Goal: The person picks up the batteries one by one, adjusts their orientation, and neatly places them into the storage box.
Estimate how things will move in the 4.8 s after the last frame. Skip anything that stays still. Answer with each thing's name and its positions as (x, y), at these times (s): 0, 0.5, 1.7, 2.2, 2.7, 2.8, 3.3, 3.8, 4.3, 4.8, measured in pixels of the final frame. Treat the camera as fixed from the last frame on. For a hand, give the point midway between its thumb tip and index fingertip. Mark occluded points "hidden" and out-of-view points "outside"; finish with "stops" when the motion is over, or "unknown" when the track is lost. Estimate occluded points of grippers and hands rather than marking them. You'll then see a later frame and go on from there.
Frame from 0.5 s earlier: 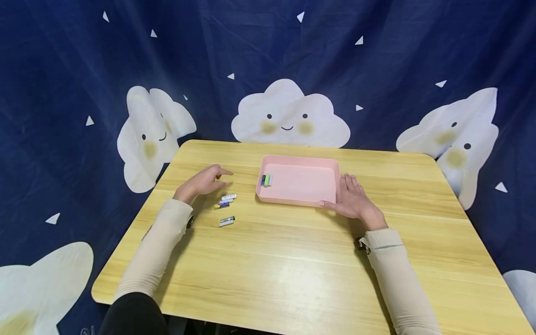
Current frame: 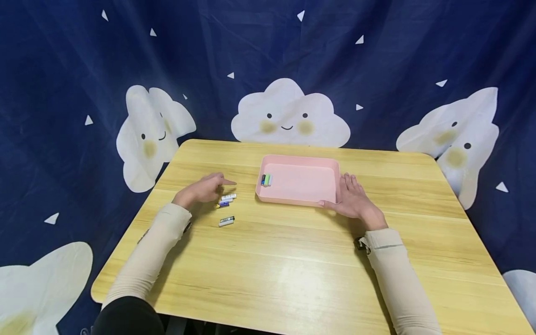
white battery: (229, 196) (229, 197) (238, 189) (241, 183) (247, 176) (249, 175) (256, 171) (265, 171) (270, 173) (273, 176)
left hand: (224, 189) (225, 196) (237, 193) (240, 185) (246, 178) (248, 176) (255, 172) (264, 171) (269, 174) (272, 178)

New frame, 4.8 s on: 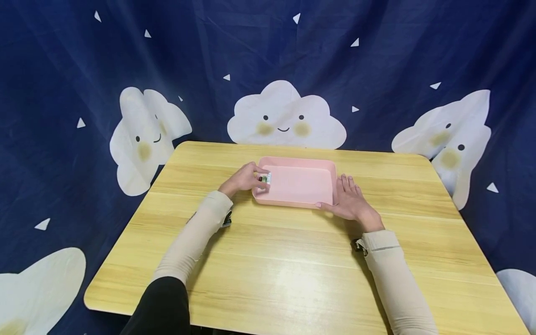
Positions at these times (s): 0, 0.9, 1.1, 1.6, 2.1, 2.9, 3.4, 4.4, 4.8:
left hand: (268, 180) (268, 183) (269, 183) (269, 184) (268, 184) (241, 171) (225, 179) (224, 202) (228, 200)

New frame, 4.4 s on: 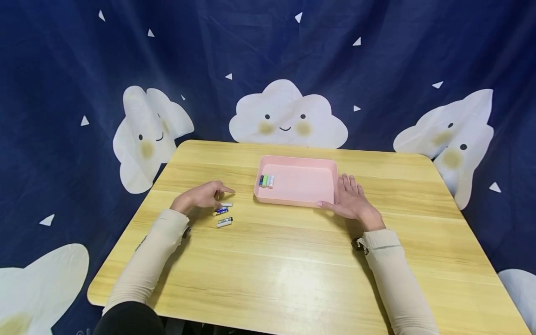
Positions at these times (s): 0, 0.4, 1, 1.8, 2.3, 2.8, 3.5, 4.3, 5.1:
white-grey battery: (226, 205) (229, 199) (230, 200) (234, 196) (234, 195) (233, 195) (234, 194) (233, 194) (246, 180)
left hand: (226, 200) (230, 198) (228, 201) (233, 198) (233, 197) (232, 198) (233, 196) (232, 196) (245, 182)

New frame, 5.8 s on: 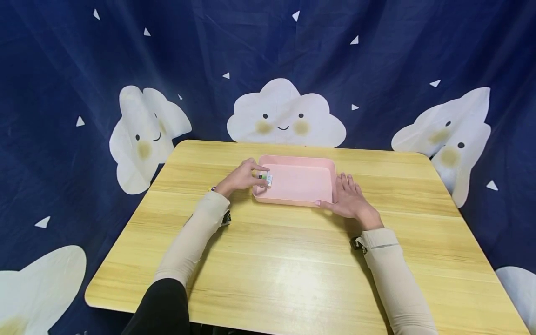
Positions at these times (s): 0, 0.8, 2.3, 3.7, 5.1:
blue and gold battery: hidden (214, 172) (214, 165) (224, 174) (262, 167)
left hand: (267, 177) (273, 181) (216, 170) (224, 176) (262, 167)

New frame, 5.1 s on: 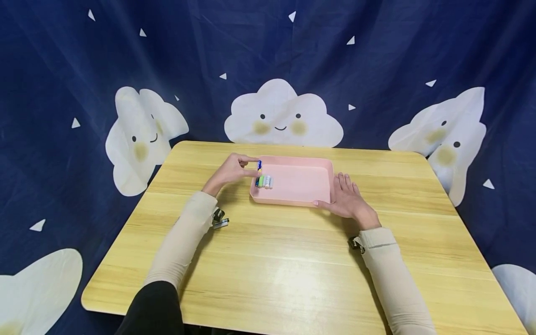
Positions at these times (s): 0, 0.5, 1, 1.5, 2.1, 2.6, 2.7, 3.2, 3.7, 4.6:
blue and gold battery: (260, 167) (270, 170) (276, 177) (276, 180) stops
left hand: (260, 168) (270, 172) (275, 178) (276, 182) (275, 182) (275, 184) (274, 184) (267, 177) (239, 176) (219, 221)

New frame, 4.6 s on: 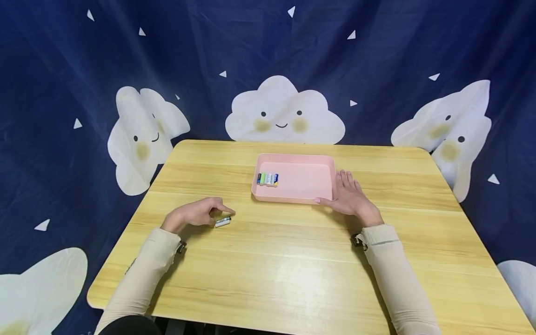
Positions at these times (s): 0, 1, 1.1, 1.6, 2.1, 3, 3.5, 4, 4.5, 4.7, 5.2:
black and silver battery: (224, 220) (224, 214) (224, 214) (223, 212) (223, 210) (237, 187) (249, 178) (261, 173) (270, 171) (274, 172) (278, 175)
left hand: (221, 220) (222, 216) (222, 216) (223, 214) (222, 212) (236, 189) (249, 179) (259, 173) (270, 172) (273, 173) (277, 175)

